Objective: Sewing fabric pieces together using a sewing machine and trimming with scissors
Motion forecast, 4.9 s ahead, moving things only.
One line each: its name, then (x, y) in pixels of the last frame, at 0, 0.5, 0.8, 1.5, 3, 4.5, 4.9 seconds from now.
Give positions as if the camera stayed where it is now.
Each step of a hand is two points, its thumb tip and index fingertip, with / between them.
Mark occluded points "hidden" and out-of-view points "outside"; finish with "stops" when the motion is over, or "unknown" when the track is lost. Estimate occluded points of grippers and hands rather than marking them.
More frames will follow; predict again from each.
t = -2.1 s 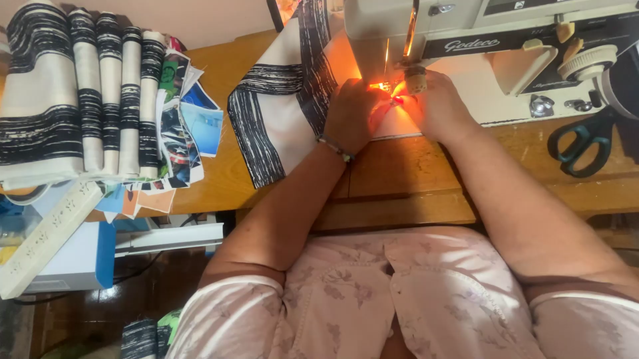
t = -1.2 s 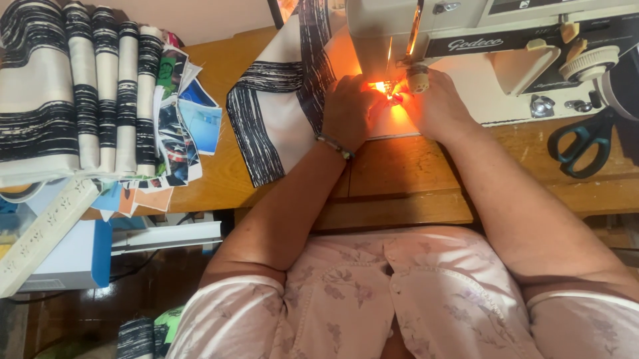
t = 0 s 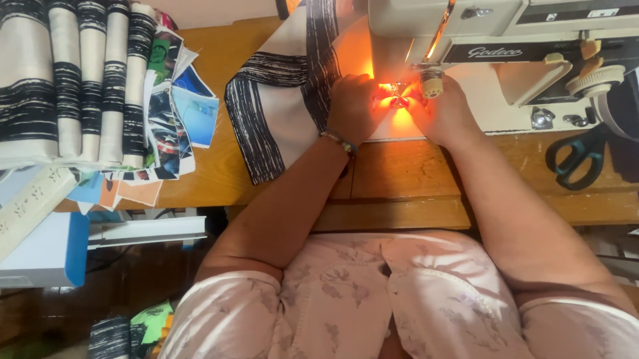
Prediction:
left hand: (392, 98)/(380, 101) (389, 102)/(376, 101) (388, 100)/(375, 100) (388, 100)/(378, 99) (382, 98)/(379, 109) (394, 110)/(393, 103) (386, 114)/(388, 112)
right hand: (396, 101)/(413, 98) (397, 103)/(412, 93) (394, 103)/(411, 95) (402, 107)/(408, 114) (392, 109)/(397, 111) (401, 115)/(406, 113) (408, 113)/(405, 108)

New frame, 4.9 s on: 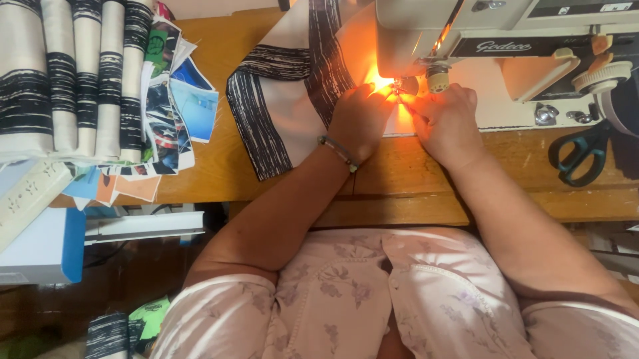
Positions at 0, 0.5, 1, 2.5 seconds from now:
right hand: (411, 108)/(408, 104) (407, 110)/(405, 107) (412, 115)/(403, 103) (434, 90)/(441, 93)

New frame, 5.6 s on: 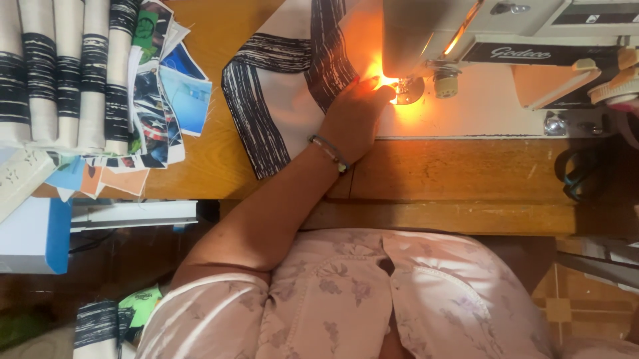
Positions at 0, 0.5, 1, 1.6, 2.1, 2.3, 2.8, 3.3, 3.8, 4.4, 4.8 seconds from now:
black and white striped fabric piece: (308, 73) (308, 72) (304, 75) (297, 69) (367, 172) (370, 171) (364, 171) (359, 166) (355, 162) (351, 173) (349, 170)
left hand: (379, 108)/(390, 100) (380, 108)/(390, 101) (367, 101)/(373, 89) (249, 153)/(255, 146) (441, 278)/(459, 252) (412, 157)/(413, 154) (400, 125)/(397, 115) (392, 131)/(396, 114) (390, 128)/(396, 110) (391, 133)/(393, 113) (386, 130)/(395, 110)

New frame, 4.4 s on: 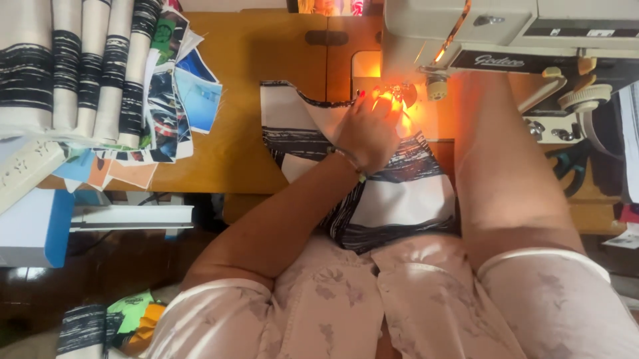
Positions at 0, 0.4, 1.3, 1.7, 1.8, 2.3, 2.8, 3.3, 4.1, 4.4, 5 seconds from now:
black and white striped fabric piece: (359, 168) (359, 164) (345, 158) (343, 160) (344, 159) (341, 161) (333, 160) (330, 157) (328, 156) stops
right hand: (451, 100)/(454, 92) (432, 114)/(436, 110) (406, 128)/(415, 142) (405, 132)/(416, 144) (405, 134)/(415, 144) (407, 133)/(415, 128) (404, 133)/(407, 140) (399, 143)/(398, 129) (398, 138)/(401, 136) (397, 132)/(403, 134) (391, 153)/(400, 145)

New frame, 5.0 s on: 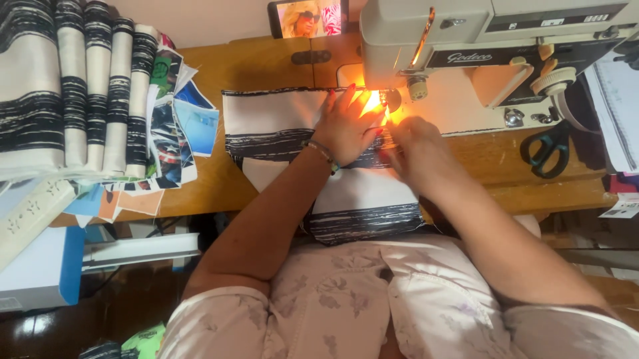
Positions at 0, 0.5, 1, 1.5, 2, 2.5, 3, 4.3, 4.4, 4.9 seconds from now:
black and white striped fabric piece: (323, 160) (322, 167) (325, 168) (327, 167) (322, 166) (320, 167) (318, 164) (318, 153) (318, 152) (316, 147)
left hand: (381, 131)/(382, 111) (379, 153)/(373, 116) (395, 175)/(383, 135) (392, 147)/(389, 124) (386, 158)/(386, 124) (382, 163)/(385, 128) (382, 162)/(383, 129) (381, 141)/(381, 116) (381, 140)/(381, 115) (381, 132)/(379, 104)
right hand: (382, 151)/(389, 143) (422, 155)/(422, 158) (391, 126)/(397, 124) (394, 134)/(396, 129) (390, 148)/(388, 128) (389, 153)/(387, 127) (390, 153)/(389, 135) (382, 130)/(393, 128) stops

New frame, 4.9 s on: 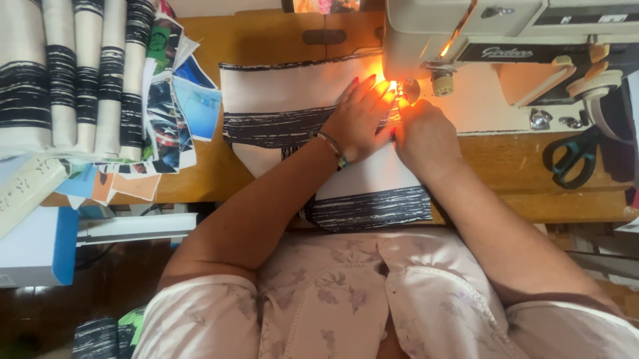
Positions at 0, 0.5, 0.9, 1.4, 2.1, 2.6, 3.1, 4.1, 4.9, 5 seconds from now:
left hand: (394, 128)/(395, 98) (399, 132)/(398, 117) (402, 142)/(394, 127) (391, 129)/(397, 109) (399, 146)/(399, 115) (394, 149)/(399, 117) (398, 145)/(400, 113) (400, 134)/(401, 103) (397, 141)/(397, 130) (397, 142)/(398, 123)
right hand: (395, 122)/(410, 123) (418, 113)/(417, 123) (404, 121)/(413, 118) (410, 132)/(414, 124) (402, 145)/(407, 136) (397, 143)/(403, 133) (398, 140)/(404, 130) (414, 122)/(417, 120) (407, 138)/(409, 131) (407, 139)/(409, 132)

